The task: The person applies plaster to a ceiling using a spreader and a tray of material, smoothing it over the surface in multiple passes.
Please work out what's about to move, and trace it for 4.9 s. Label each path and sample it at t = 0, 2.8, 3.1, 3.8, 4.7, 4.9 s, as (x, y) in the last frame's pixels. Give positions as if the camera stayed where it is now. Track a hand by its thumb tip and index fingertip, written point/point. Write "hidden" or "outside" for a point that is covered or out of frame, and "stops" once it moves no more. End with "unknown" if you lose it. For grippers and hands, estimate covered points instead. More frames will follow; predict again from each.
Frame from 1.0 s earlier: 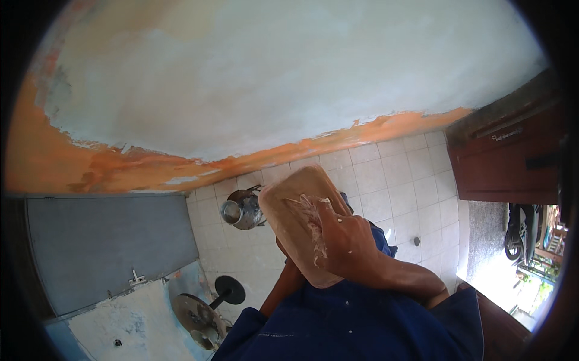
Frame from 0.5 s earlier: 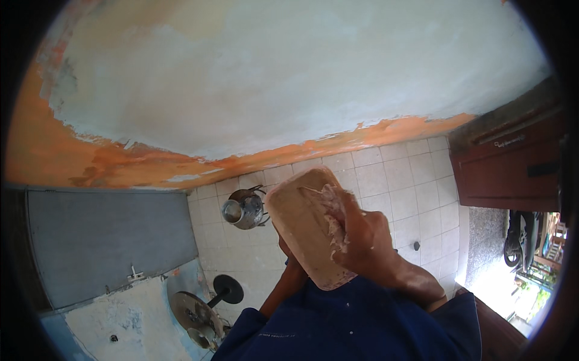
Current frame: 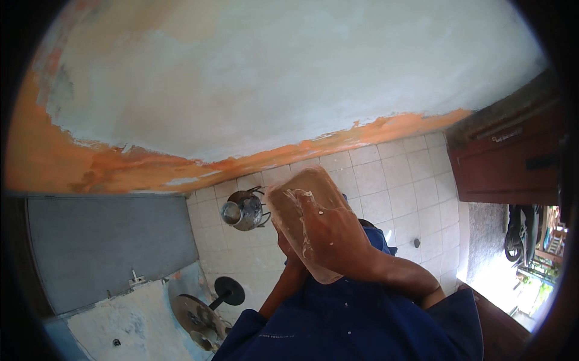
pink plastic plaster tub: hidden hidden (320, 228) (321, 213) stops
red plaster-covered spreader: (301, 215) (329, 228) (331, 223) (355, 194) (360, 197) (360, 200)
right hand: (305, 242)/(300, 195) (335, 228)/(327, 202) (338, 222)/(331, 201) (365, 199)/(370, 177) (375, 220)/(399, 190) (380, 222)/(403, 195)

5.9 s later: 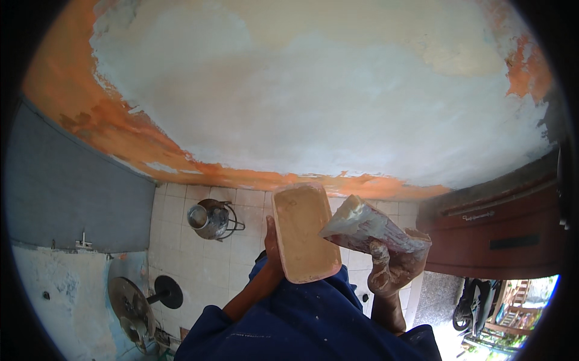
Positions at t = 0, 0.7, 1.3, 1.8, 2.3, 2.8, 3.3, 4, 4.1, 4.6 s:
pink plastic plaster tub: (306, 233) (307, 232) (308, 232) (310, 231) (310, 224) (324, 191) (340, 178) (288, 153) (265, 150) (260, 143)
red plaster-covered spreader: (365, 228) (372, 229) (355, 222) (349, 213) (348, 210) (378, 176) (394, 140) hidden outside outside
right hand: (375, 248)/(399, 233) (374, 250)/(398, 235) (368, 243)/(372, 221) (360, 221)/(363, 207) (364, 215)/(360, 195) (394, 184)/(386, 168) (408, 154)/(397, 137) unknown

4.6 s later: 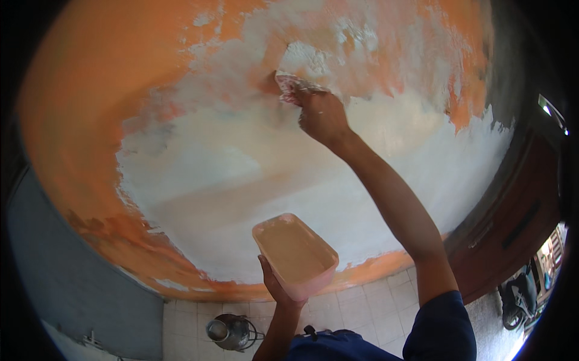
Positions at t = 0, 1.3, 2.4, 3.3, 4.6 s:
pink plastic plaster tub: (295, 256) (268, 279) (251, 280) (260, 286) (271, 290)
red plaster-covered spreader: (297, 88) (270, 85) (294, 37) (322, 9) (322, 45)
left hand: (263, 258)/(280, 241) (240, 288)/(253, 271) (236, 290)/(240, 270) (234, 295)/(249, 275) (245, 298)/(263, 276)
right hand: (309, 107)/(294, 84) (268, 103)/(261, 85) (308, 28)/(309, 23) outside (337, 34)/(334, 22)

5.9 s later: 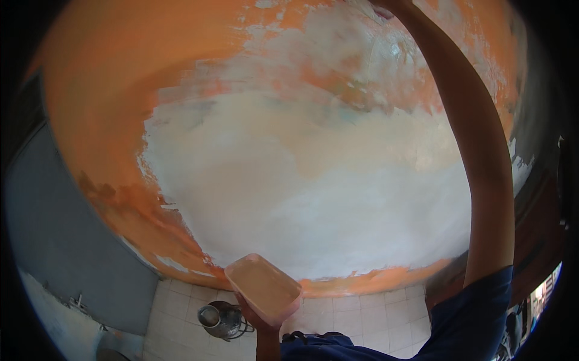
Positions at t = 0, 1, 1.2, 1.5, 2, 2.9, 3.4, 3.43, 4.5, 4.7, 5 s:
pink plastic plaster tub: (264, 289) (254, 299) (260, 297) (271, 297) (276, 300) (271, 301) (269, 303) (269, 302) (273, 304) (278, 301) (280, 305)
red plaster-covered spreader: (375, 7) (330, 92) (336, 58) (357, 20) (370, 34) (346, 10) (316, 107) (316, 105) (360, 49) (366, 37) (400, 45)
left hand: (240, 292)/(258, 274) (233, 301)/(249, 284) (235, 300)/(252, 280) (242, 300)/(262, 281) (249, 301)/(270, 282) (244, 304)/(264, 283) (243, 303)/(263, 285) (243, 303)/(263, 285) (243, 305)/(265, 286) (248, 302)/(273, 284) (251, 303)/(276, 287)
right hand: outside (348, 88)/(346, 73) (351, 56)/(352, 41) (375, 26)/(375, 15) (387, 36)/(382, 24) (365, 15)/(365, 1) (335, 108)/(332, 88) (335, 107)/(331, 86) (375, 59)/(365, 38) (386, 36)/(384, 22) (407, 48)/(398, 27)

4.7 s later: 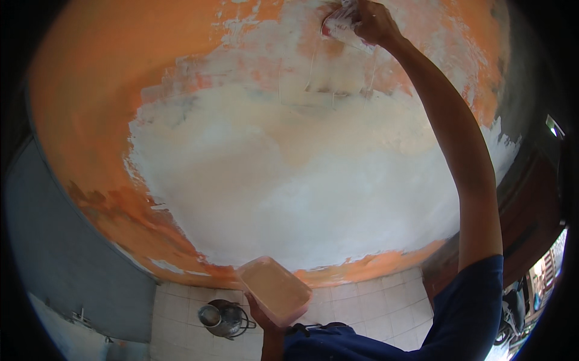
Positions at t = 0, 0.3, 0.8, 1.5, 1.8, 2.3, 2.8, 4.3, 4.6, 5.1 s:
pink plastic plaster tub: (275, 291) (277, 294) (277, 293) (276, 296) (280, 297) (275, 297) (267, 295) (276, 298) (269, 298) (260, 303)
red plaster-covered spreader: (344, 23) (377, 29) (314, 95) (328, 74) (358, 0) (303, 19) (261, 74) (341, 27) (307, 109) (342, 93)
left hand: (245, 294)/(269, 274) (249, 295)/(271, 277) (251, 294)/(273, 276) (247, 299)/(270, 280) (250, 298)/(276, 279) (248, 297)/(270, 280) (241, 295)/(261, 279) (250, 298)/(270, 282) (244, 299)/(262, 281) (236, 306)/(255, 288)
right hand: (364, 22)/(362, 9) (384, 32)/(374, 12) (312, 119)/(309, 114) (329, 93)/(325, 78) (371, 23)/(365, 9) (318, 39)/(311, 22) (282, 80)/(278, 70) (343, 53)/(335, 33) (302, 132)/(302, 114) (338, 117)/(331, 93)

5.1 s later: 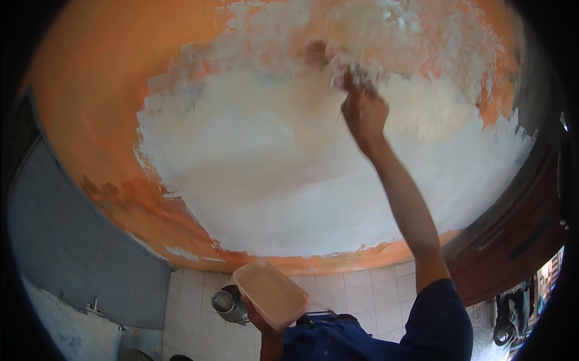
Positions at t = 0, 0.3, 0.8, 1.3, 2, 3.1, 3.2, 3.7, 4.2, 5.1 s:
red plaster-covered spreader: (355, 74) (328, 134) (321, 108) (289, 180) (321, 136) (329, 179) (321, 210) (356, 96) (343, 150) (366, 88)
right hand: (352, 99)/(343, 74) (320, 154)/(321, 135) (326, 136)/(317, 112) (282, 200)/(280, 184) (318, 157)/(315, 139) (326, 200)/(322, 186) (329, 216)/(322, 202) (347, 124)/(348, 104) (348, 173)/(341, 152) (370, 116)/(366, 93)

